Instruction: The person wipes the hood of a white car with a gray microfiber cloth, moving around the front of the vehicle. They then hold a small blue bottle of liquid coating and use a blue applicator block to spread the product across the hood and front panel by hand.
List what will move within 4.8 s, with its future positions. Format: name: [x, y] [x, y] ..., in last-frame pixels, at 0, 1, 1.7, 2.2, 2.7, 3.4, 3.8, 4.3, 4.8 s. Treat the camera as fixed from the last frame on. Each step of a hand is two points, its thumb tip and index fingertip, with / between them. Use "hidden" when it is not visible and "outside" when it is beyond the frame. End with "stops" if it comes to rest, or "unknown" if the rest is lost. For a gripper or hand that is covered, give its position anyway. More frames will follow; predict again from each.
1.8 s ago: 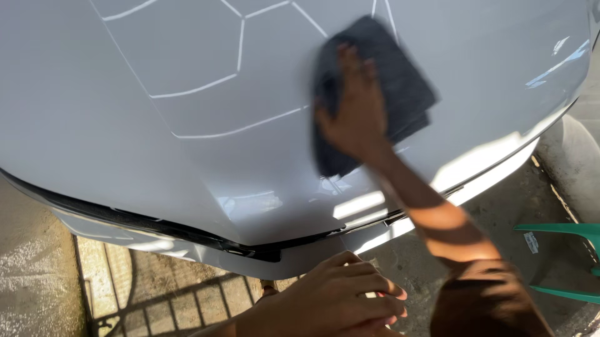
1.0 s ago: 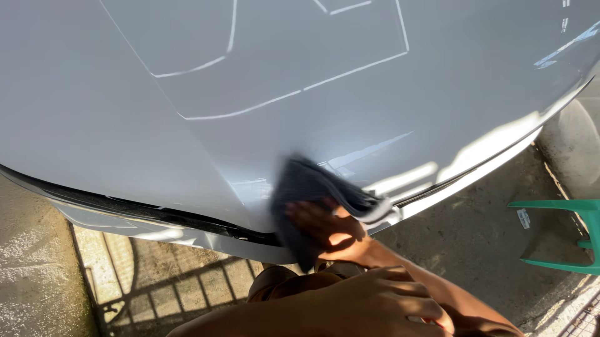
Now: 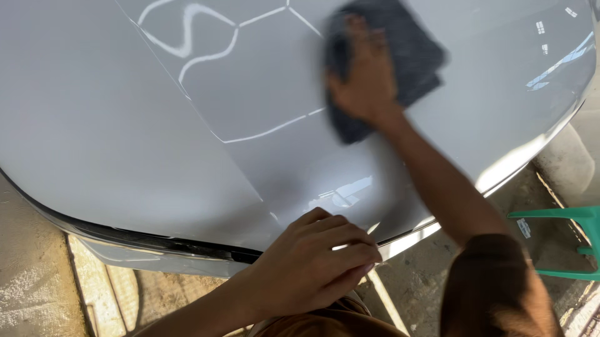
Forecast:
gray microfiber cloth: [380, 66] [440, 69] outside [323, 87] outside [191, 9] [325, 147] [272, 194] [270, 151]
left hand: [369, 270]/[375, 260] [352, 163]/[357, 157] [331, 87]/[334, 87] [341, 101]/[340, 99] [295, 127]/[296, 126] [260, 184]/[259, 183] [240, 234]/[247, 230] [203, 240]/[204, 233] [169, 223]/[170, 222]
right hand: [325, 67]/[354, 12] [413, 87]/[407, 48] outside [323, 134]/[299, 118] [175, 2]/outside [164, 27]/outside [318, 173]/[291, 139] [261, 243]/[243, 196] [248, 181]/[252, 139]

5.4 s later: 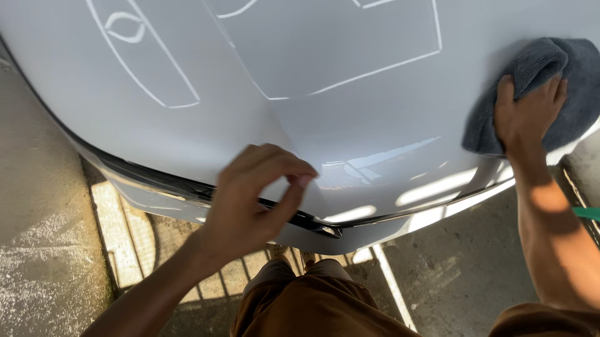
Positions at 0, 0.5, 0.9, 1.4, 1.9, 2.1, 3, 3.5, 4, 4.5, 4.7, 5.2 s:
gray microfiber cloth: [536, 96] [353, 186] [150, 89] [209, 157] [350, 208] [282, 88] [115, 30] [154, 9] [205, 184] [116, 8] [232, 200] [266, 32]
left hand: [303, 182]/[309, 180] [301, 229]/[301, 222] [142, 207]/[140, 200] [141, 208]/[141, 203] [173, 199]/[171, 197] [128, 170]/[124, 167] [124, 232]/[137, 231] [18, 107]/[14, 104] outside [13, 41]/[13, 36] [26, 78]/[18, 77] [9, 50]/[17, 53]
right hand: [500, 90]/[531, 72] [318, 240]/[307, 213] [133, 134]/[102, 94] [188, 209]/[179, 183] [318, 204]/[349, 171] [239, 91]/[262, 35] [108, 88]/[63, 26] [143, 47]/outside [188, 234]/[167, 184] [87, 46]/outside [198, 225]/[199, 185] [223, 9]/outside

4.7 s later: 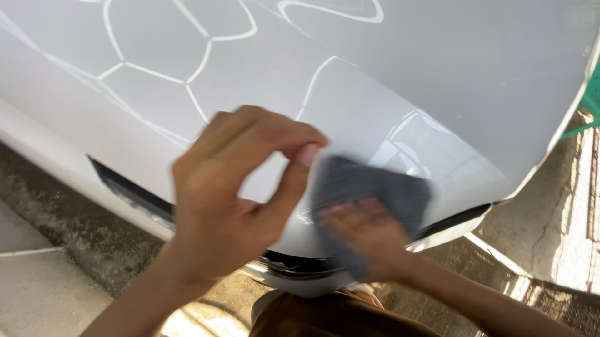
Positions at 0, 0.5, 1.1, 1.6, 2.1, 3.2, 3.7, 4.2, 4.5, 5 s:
gray microfiber cloth: [367, 208] [328, 30] [473, 60] [288, 21] outside [262, 127] [410, 205] [360, 178] [135, 61] [106, 21]
left hand: [305, 149]/[312, 148] [200, 150]/[207, 150] [88, 53]/[94, 63] outside outside unknown
right hand: [345, 255]/[330, 214] [273, 29]/outside [435, 58]/[441, 19] [294, 63]/[250, 16] outside [283, 223]/[190, 179] [400, 132]/[390, 108] [304, 154]/[335, 99] [64, 66]/outside [42, 33]/outside

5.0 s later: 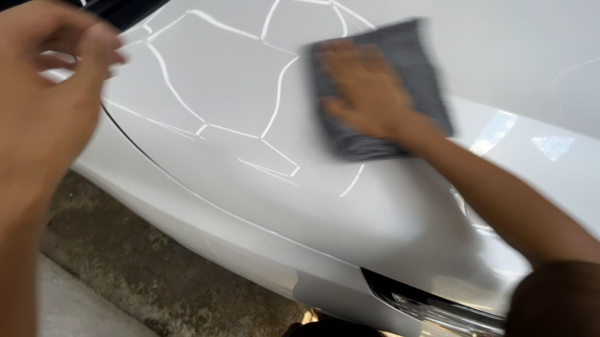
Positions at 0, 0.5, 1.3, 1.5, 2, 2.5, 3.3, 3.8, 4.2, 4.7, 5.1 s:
gray microfiber cloth: [380, 92] [362, 71] [247, 134] [258, 57] [203, 68] [220, 90] [416, 254] [449, 282] [491, 176] [297, 132] [517, 79]
left hand: [106, 35]/[120, 44] [62, 21]/[70, 28] outside outside outside outside [173, 46]/[180, 48] [240, 43]/[244, 48] [123, 11]/[128, 25] outside outside
right hand: [329, 111]/[327, 60] [310, 74]/[313, 27] [228, 161]/[204, 117] [221, 82]/[205, 29] [167, 95]/[162, 45] [174, 98]/[168, 37] [371, 234]/[399, 184] [408, 276]/[442, 230] [446, 148]/[481, 112] [267, 144]/[273, 97] [476, 38]/[514, 17]

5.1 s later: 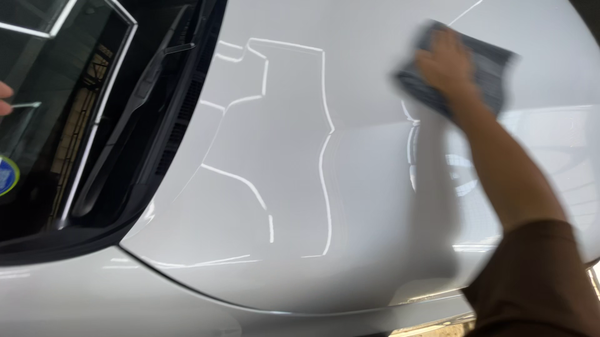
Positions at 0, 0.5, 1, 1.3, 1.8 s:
gray microfiber cloth: [457, 73] [491, 88] [336, 79] [474, 50] [367, 75]
left hand: [77, 69]/[78, 73] [101, 3]/[106, 17] outside/[183, 6] outside outside
right hand: [415, 51]/[432, 25] [451, 75]/[460, 45] [320, 91]/[300, 55] [434, 22]/[446, 1] [349, 94]/[323, 56]

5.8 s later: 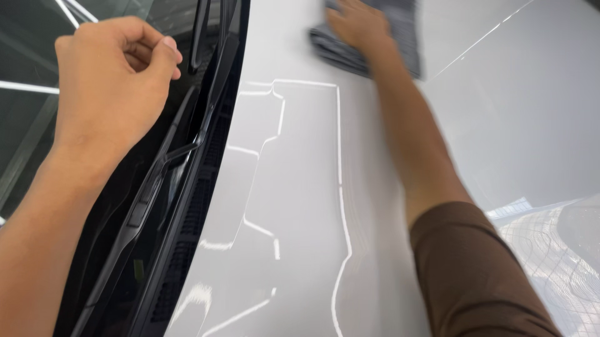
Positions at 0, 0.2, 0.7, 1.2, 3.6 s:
gray microfiber cloth: [373, 33] [518, 73] [297, 117] [510, 82] [267, 310]
left hand: [163, 41]/[169, 56] [153, 6]/[162, 29] outside/[263, 3] outside/[230, 3] outside
right hand: [352, 9]/outside [470, 42]/[488, 27] [260, 140]/[246, 93] [461, 48]/[478, 34] outside/[190, 319]

